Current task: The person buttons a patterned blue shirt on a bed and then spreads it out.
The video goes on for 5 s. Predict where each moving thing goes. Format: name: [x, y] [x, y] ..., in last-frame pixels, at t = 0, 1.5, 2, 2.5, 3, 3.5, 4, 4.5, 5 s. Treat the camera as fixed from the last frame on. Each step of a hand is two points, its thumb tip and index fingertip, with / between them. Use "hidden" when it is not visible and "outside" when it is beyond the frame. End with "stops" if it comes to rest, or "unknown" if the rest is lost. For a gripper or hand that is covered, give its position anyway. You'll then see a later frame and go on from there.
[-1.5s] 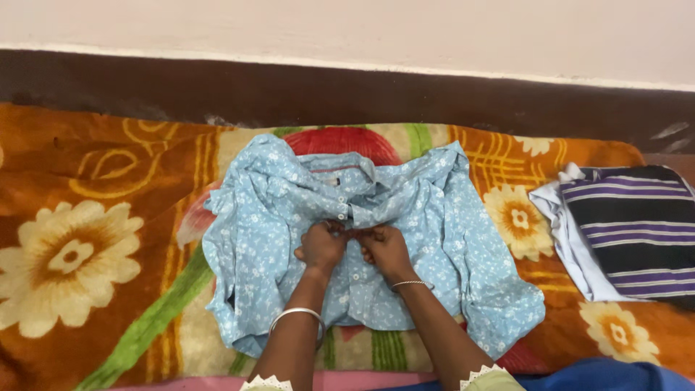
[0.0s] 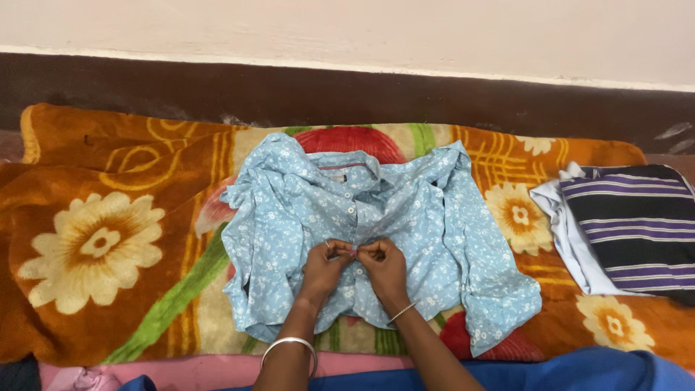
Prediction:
left hand: [354, 255]/[353, 250] [352, 281]/[345, 271] [355, 284]/[350, 280] [357, 282]/[353, 279] [352, 280]/[348, 280] [350, 277]/[347, 279] [342, 255]/[336, 218] [340, 238]/[337, 209] [334, 267]/[323, 271]
right hand: [358, 252]/[362, 252] [360, 282]/[361, 270] [363, 284]/[362, 280] [365, 279]/[365, 275] [368, 295]/[351, 275] [369, 295]/[349, 272] [389, 236]/[400, 191] [398, 238]/[398, 210] [414, 272]/[411, 257]

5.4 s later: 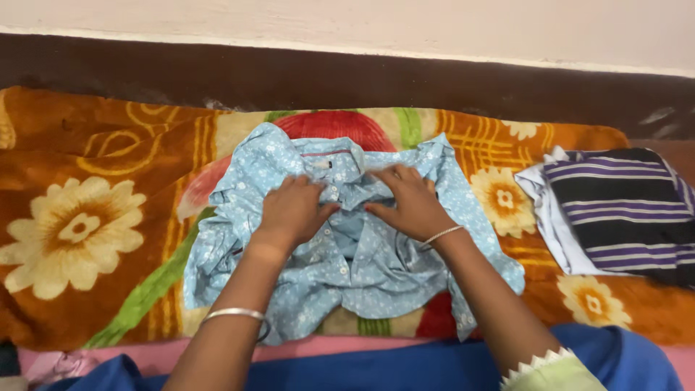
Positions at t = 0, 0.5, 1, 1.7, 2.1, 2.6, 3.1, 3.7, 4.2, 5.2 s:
light blue floral shirt: [347, 232] [344, 240] [340, 258] [350, 236] [394, 228] [470, 229] [509, 205] [509, 317] [435, 307] [359, 247]
left hand: [338, 209]/[326, 188] [312, 218]/[313, 198] [316, 215]/[302, 228] [314, 204]/[310, 191] [331, 114]/[303, 124] unknown
right hand: [371, 213]/[371, 176] [379, 220]/[369, 193] [381, 247]/[380, 234] [417, 133]/[436, 137] outside/[555, 11] outside unknown

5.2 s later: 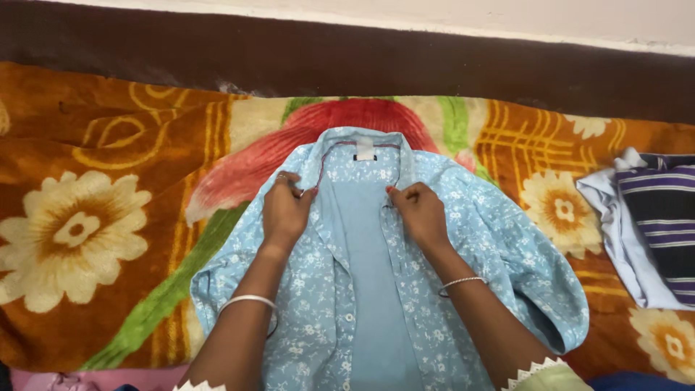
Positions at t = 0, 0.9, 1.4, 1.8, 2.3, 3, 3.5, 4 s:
left hand: [313, 190]/[297, 183] [357, 214]/[358, 193] [360, 207]/[353, 197] stops
right hand: [390, 194]/[401, 205] [384, 196]/[386, 198] [375, 199]/[375, 196] [377, 203]/[375, 203] [377, 211]/[380, 210] [369, 206]/[370, 212] [367, 208]/[368, 210] [375, 206]/[369, 208]

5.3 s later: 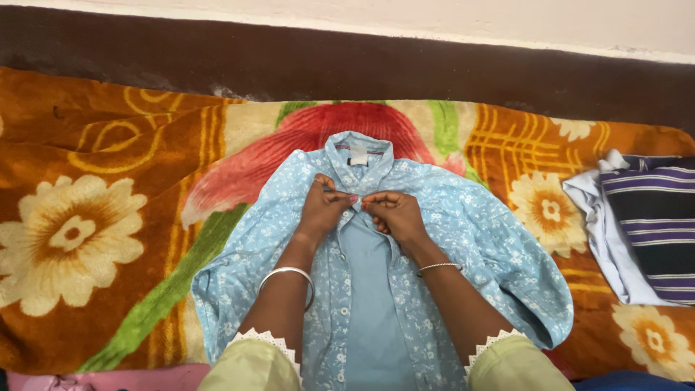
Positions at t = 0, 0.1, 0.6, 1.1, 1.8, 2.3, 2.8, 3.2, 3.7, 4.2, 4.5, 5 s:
light blue floral shirt: [369, 272] [370, 273] [371, 272] [371, 273] [370, 274] [369, 279] stops
left hand: [354, 197]/[336, 187] [352, 200]/[338, 191] [361, 199]/[340, 197] [355, 201]/[336, 196] [349, 192]/[337, 188] [353, 228]/[348, 218] [361, 228]/[360, 225] [362, 232]/[362, 230] [363, 233]/[363, 229] [357, 234]/[353, 220] [360, 234]/[354, 220] [358, 233]/[347, 226]
right hand: [365, 207]/[364, 205] [368, 206]/[365, 204] [364, 210]/[365, 206] [365, 209]/[369, 208] [378, 200]/[375, 209] [373, 228]/[384, 218] [372, 236]/[368, 227] [375, 234]/[372, 225] [375, 235]/[369, 230] [372, 236]/[366, 230] [363, 241]/[365, 232] [369, 237]/[366, 231]

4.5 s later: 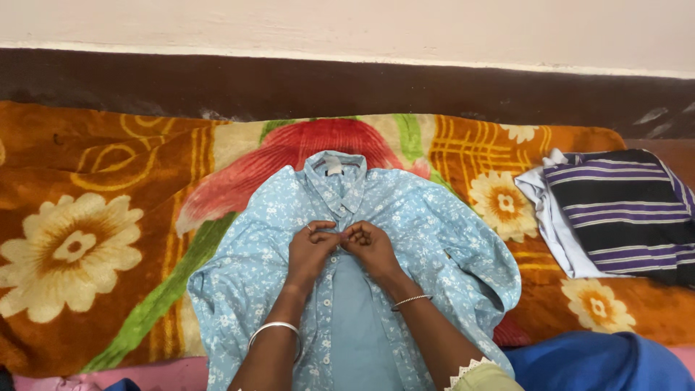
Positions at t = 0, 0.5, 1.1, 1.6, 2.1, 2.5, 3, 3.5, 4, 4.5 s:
left hand: [339, 238]/[334, 227] [338, 237]/[328, 232] [303, 227]/[299, 217] [285, 201]/[287, 205] [331, 249]/[322, 240] [338, 265]/[333, 260] [343, 273]/[345, 263] [343, 269]/[343, 259] [342, 271]/[341, 259] [344, 269]/[341, 265]
right hand: [343, 245]/[344, 237] [348, 241]/[346, 236] [376, 224]/[369, 208] [395, 186]/[400, 189] [355, 264]/[363, 251] [357, 258]/[359, 255] [359, 266]/[355, 258] [350, 270]/[352, 265] [354, 271]/[351, 265] [358, 265]/[351, 264]

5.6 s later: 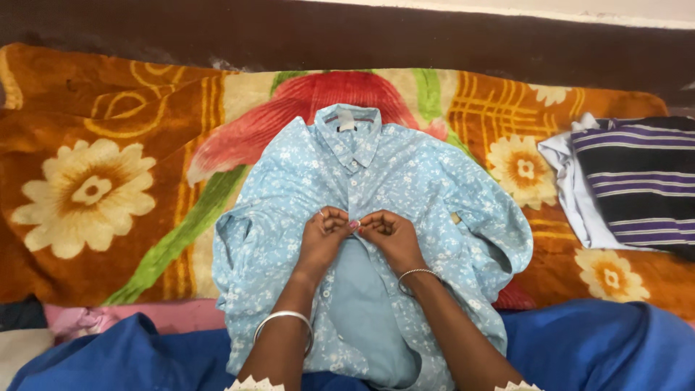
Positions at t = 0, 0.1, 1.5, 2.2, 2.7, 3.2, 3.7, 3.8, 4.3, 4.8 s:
light blue floral shirt: [361, 239] [360, 242] [372, 245] [362, 228] [364, 230] [366, 230] stops
left hand: [355, 224]/[349, 219] [355, 225]/[347, 218] [305, 185]/[300, 183] [341, 196]/[332, 188] [341, 195]/[337, 190] [361, 208]/[356, 205] [360, 203]/[361, 199] stops
right hand: [362, 231]/[361, 225] [362, 230]/[361, 226] [435, 169]/[442, 166] [371, 203]/[384, 191] [378, 206]/[381, 203] [380, 208]/[378, 199] [377, 212]/[370, 203] [376, 212]/[370, 203] [381, 205]/[371, 205] [372, 213]/[371, 205]

